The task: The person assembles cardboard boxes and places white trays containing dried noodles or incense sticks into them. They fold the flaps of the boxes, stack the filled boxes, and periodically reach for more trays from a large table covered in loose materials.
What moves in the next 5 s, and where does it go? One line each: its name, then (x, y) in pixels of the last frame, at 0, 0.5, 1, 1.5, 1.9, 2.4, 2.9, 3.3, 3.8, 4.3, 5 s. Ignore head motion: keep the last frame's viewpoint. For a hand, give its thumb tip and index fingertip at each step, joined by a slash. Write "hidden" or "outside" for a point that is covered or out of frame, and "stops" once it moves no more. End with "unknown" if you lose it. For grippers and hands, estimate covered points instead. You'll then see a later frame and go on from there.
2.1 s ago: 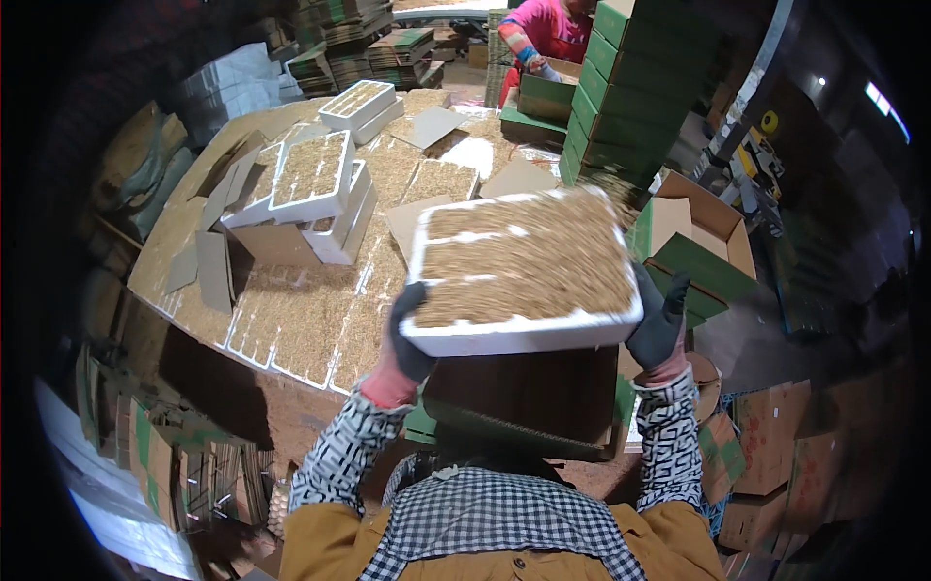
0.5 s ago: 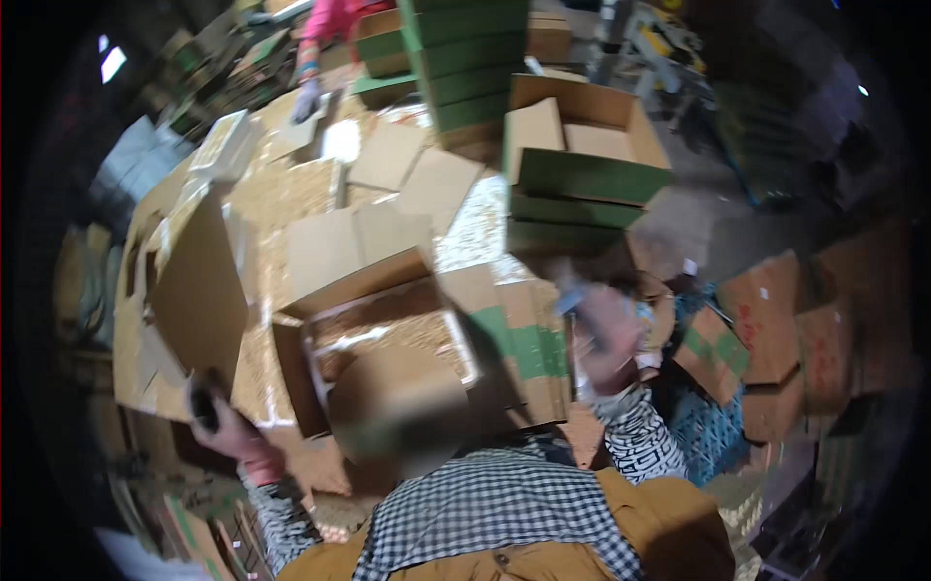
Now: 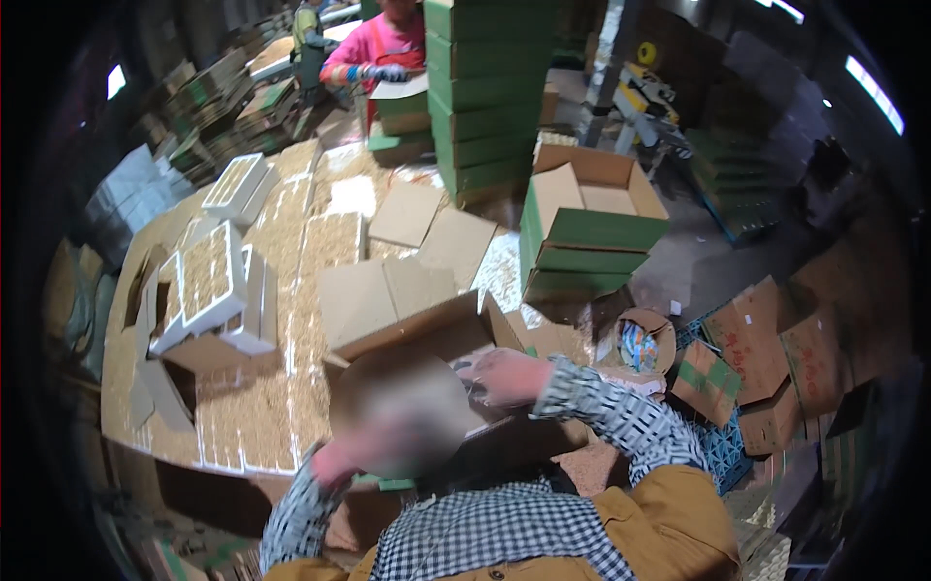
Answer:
white foam tray of sticks: (211, 273) (211, 273) (211, 273) (211, 273) (211, 273) (211, 273) (211, 273) (211, 273) (224, 306) (344, 296) (440, 375)
green and brown cardboard box: (422, 385) (424, 400) (653, 162) (608, 173) stops
green and brown cardboard box: (585, 354) (585, 354) (585, 354) (466, 386) (466, 385) (532, 419) (469, 419) (440, 385) (446, 382) (431, 393) (431, 393)
brown cardboard liner sheet: (429, 399) (605, 172) stops
left hand: (400, 446)/(411, 425) (383, 402)/(364, 394) (549, 260)/(532, 226) (353, 367)/(327, 374) (306, 360)/(317, 346) (455, 498)/(476, 454) (326, 447)/(359, 407) (293, 324)/(264, 314) (224, 355)/(210, 351) (296, 369)/(290, 347) (352, 330)/(325, 326)
right hand: (483, 392)/(462, 372) (476, 382)/(490, 349) (702, 203)/(692, 195) (592, 307)/(603, 291) (576, 294)/(591, 286) (506, 337)/(534, 273) (555, 372)/(539, 349) (507, 355)/(516, 294) (522, 355)/(522, 304) (539, 286)/(502, 279) (514, 392)/(529, 346)

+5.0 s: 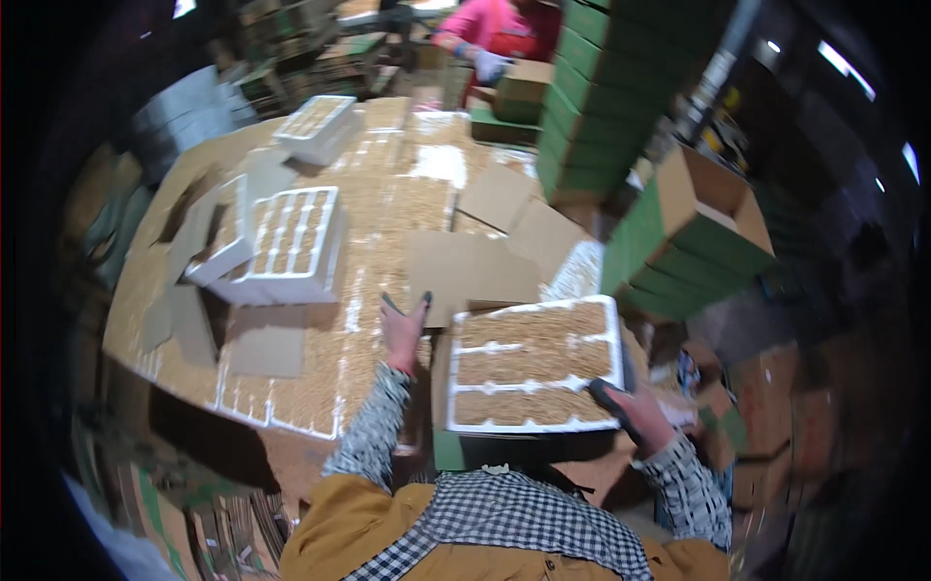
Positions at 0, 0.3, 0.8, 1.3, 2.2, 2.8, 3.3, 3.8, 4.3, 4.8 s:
green and brown cardboard box: (531, 428) (531, 428) (531, 428) (531, 428) (587, 334) (711, 189) (726, 186) stops
green and brown cardboard box: hidden (639, 378) (639, 378) (639, 378) (639, 378) (639, 378) (542, 396) (570, 410) (624, 406) (584, 414)
brown cardboard liner sheet: (444, 273) (424, 256) (400, 294) (537, 385) (554, 308) (554, 308) hidden hidden hidden hidden
left hand: (428, 303)/(395, 292) (384, 286)/(378, 274) (354, 382)/(339, 361) (497, 439)/(505, 426) (484, 320)/(481, 300) (657, 268)/(634, 221) (420, 361)/(403, 352) (397, 331)/(401, 293) (573, 488)/(582, 438) (488, 475)/(467, 413)
right hand: (599, 394)/(613, 354) (630, 381)/(645, 363) (692, 375)/(695, 376) (618, 350)/(615, 324) (647, 344)/(653, 305) (755, 233)/(752, 224) (602, 365)/(624, 353) (674, 331)/(679, 315) (632, 347)/(660, 302) (646, 359)/(631, 348)

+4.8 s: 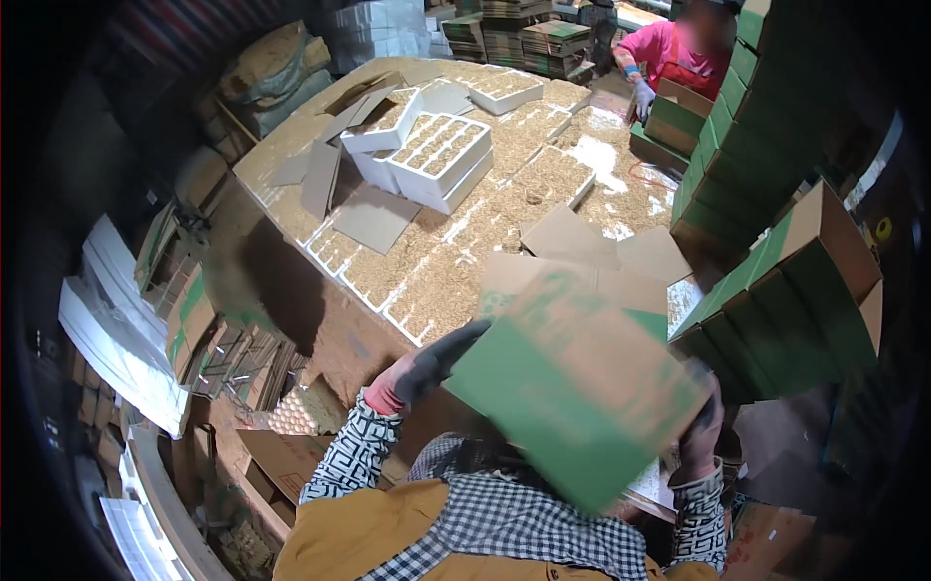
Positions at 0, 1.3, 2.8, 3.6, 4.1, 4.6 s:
white foam tray of sticks: (433, 299) (402, 336) (583, 416) (532, 370) hidden hidden
brown cardboard liner sheet: (564, 237) (564, 237) (564, 237) (512, 199) (594, 297) (572, 363)
left hand: (464, 381)/(490, 329) (352, 349)/(356, 338) (527, 302)/(533, 290) (455, 202)/(448, 185) (465, 323)/(467, 296) (502, 400)/(508, 381)
right hand: (674, 398)/(668, 379) (635, 373)/(670, 332) (639, 443)/(662, 431) (705, 470)/(708, 470) (646, 421)/(644, 407) (635, 369)/(677, 332)

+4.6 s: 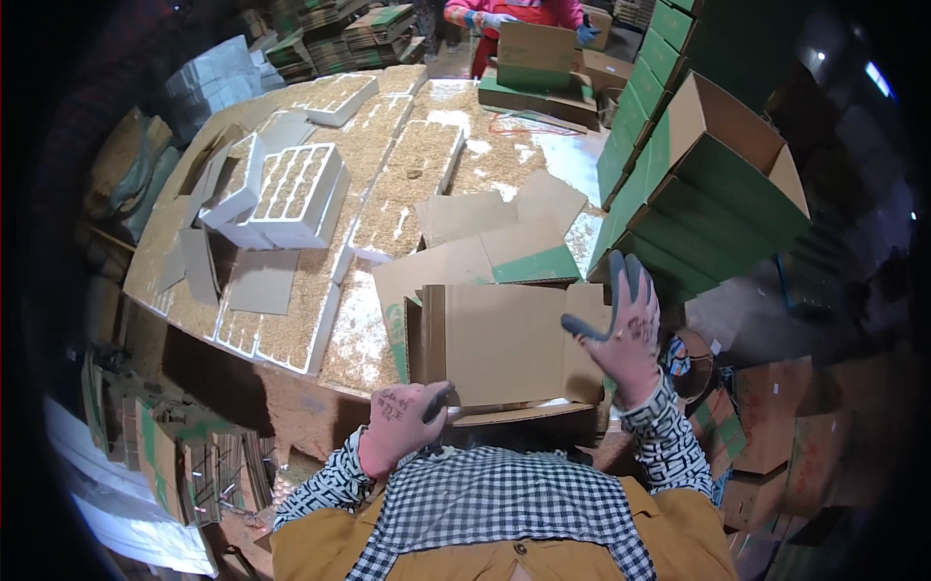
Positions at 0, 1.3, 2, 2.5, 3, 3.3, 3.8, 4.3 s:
green and brown cardboard box: (502, 363) (508, 346) (768, 135) (745, 126) (776, 136) stops
green and brown cardboard box: (473, 269) (473, 269) (473, 269) (473, 269) (489, 302) (499, 297) (530, 356) (552, 353)
left hand: (456, 410)/(452, 389) (406, 362)/(411, 337) (590, 157)/(579, 110) (689, 200)/(667, 134) (385, 289)/(367, 286) (360, 280)/(363, 270) (406, 356)/(409, 332) (423, 372)/(401, 309)
right hand: (569, 326)/(596, 274) (591, 371)/(589, 349) (808, 265)/(807, 241) (803, 195)/(801, 187) (577, 271)/(589, 259) (622, 257)/(624, 245) (669, 261)/(672, 253) (672, 284)/(684, 264)

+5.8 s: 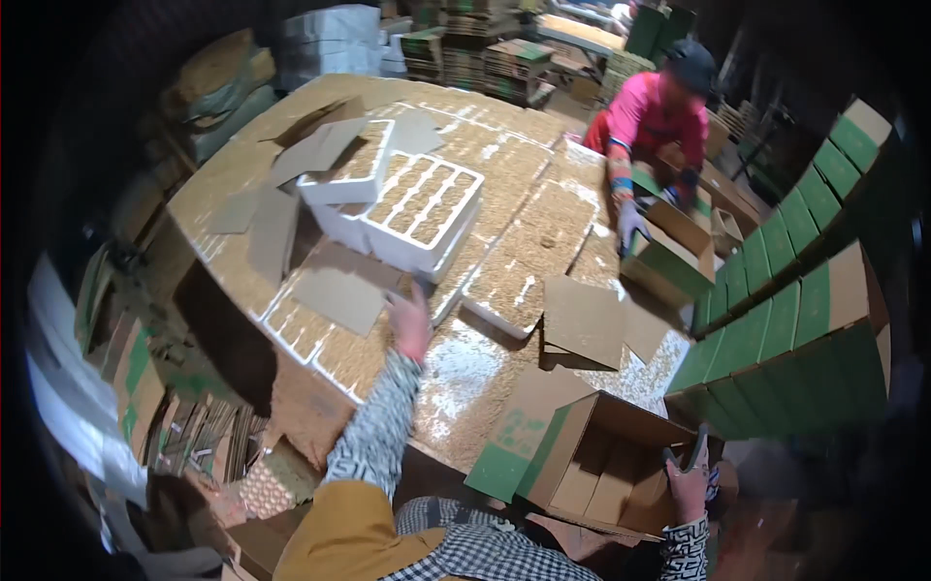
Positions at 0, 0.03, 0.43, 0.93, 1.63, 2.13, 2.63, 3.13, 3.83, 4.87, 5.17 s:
white foam tray of sticks: (422, 206) (416, 204) (420, 232) (639, 365) (614, 458) (600, 451) (600, 451) hidden hidden hidden hidden
green and brown cardboard box: (611, 465) (609, 466) (615, 467) (610, 463) (610, 463) (610, 463) (610, 463) (610, 463) (551, 464) (889, 306) (889, 306)
green and brown cardboard box: (524, 428) (524, 428) (524, 428) (524, 428) (524, 428) (524, 428) (524, 428) (524, 428) (524, 428) (524, 428) (581, 454)
brown cardboard liner sheet: (583, 320) (583, 320) (583, 320) (583, 320) (583, 320) (564, 326) (518, 262) (604, 450) (552, 460) hidden hidden
left hand: (442, 301)/(415, 290) (424, 283)/(402, 275) (382, 258)/(396, 252) (508, 365)/(520, 341) (547, 366)/(534, 346) (521, 339)/(525, 335) (454, 325)/(458, 297) (571, 507)/(592, 483) (515, 426)/(494, 391) (693, 359)/(687, 309) (514, 386)/(501, 374)
right hand: (667, 461)/(706, 426) (665, 462)/(704, 428) (657, 467)/(698, 433) (729, 431)/(695, 401) (652, 497)/(679, 469) (706, 488)/(721, 483) (721, 490)/(722, 493) (694, 465)/(703, 440) (607, 444)/(630, 420) (836, 434)/(839, 417) (637, 444)/(665, 446)

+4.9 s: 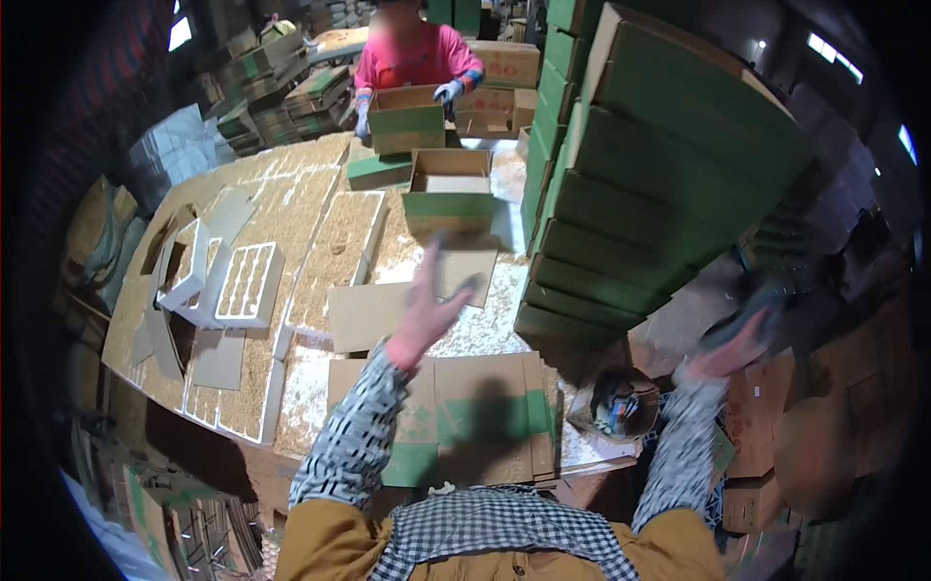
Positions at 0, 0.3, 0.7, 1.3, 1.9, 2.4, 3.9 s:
green and brown cardboard box: (444, 418) (443, 418) (417, 350) (461, 413) (447, 433) (431, 414) (442, 417)
left hand: (471, 288)/(440, 244) (364, 377)/(357, 372) (303, 302)/(313, 291) (319, 374)/(332, 347) (418, 526)/(431, 477) (353, 453)/(359, 423) (259, 300)/(258, 317)
right hand: (740, 290)/(739, 268) (517, 389)/(554, 380) (520, 344)/(553, 333) (579, 381)/(583, 337) (445, 365)/(465, 304) (529, 424)/(517, 383) (511, 402)/(531, 355)

